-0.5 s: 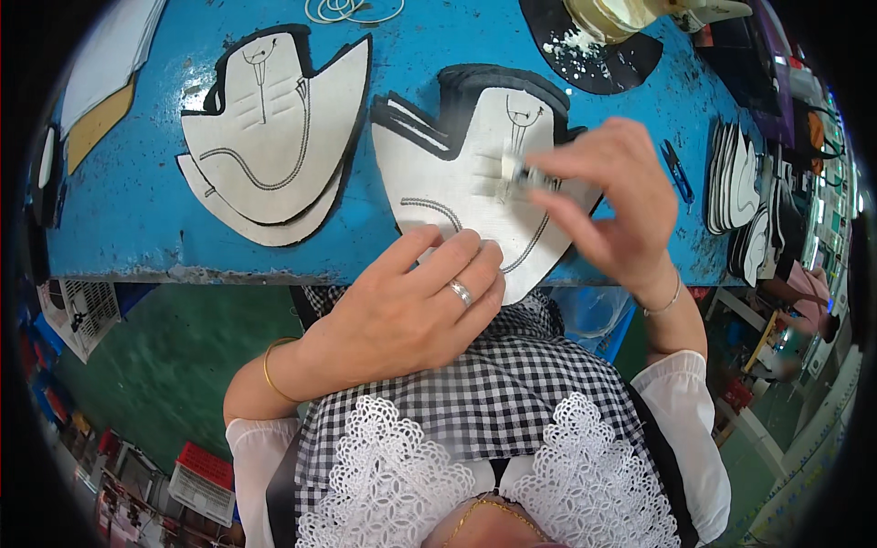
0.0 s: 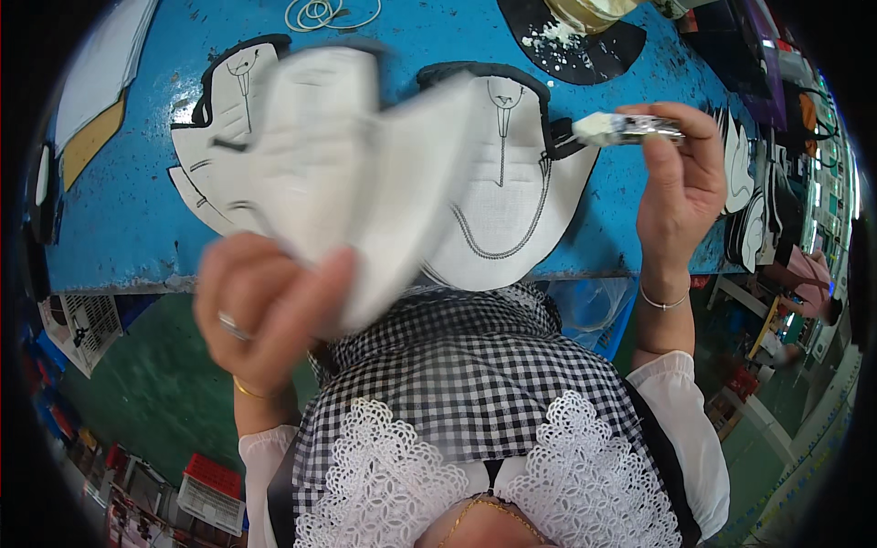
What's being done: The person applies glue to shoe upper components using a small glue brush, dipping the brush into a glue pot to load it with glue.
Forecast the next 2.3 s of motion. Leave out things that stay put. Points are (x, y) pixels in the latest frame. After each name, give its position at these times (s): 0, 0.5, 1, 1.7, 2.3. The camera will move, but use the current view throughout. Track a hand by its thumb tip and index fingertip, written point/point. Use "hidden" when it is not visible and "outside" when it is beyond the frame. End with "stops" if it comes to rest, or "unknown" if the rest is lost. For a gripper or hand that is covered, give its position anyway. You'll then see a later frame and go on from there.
small glue brush: (623, 130) (518, 125) (621, 76) (637, 20) (510, 134)
white shoe upper with black trim: (343, 199) (242, 161) (242, 161) hidden hidden
white shoe upper with black trim: (491, 195) (491, 195) (471, 192) (255, 157) (255, 157)
left hand: (328, 280)/(340, 250) (468, 308)/(487, 270) (463, 288)/(497, 259) (441, 308)/(463, 270) (470, 296)/(487, 268)
right hand: (634, 140)/(647, 102) (513, 147)/(522, 115) (622, 79)/(629, 53) (647, 28)/(645, 10) (510, 158)/(519, 125)

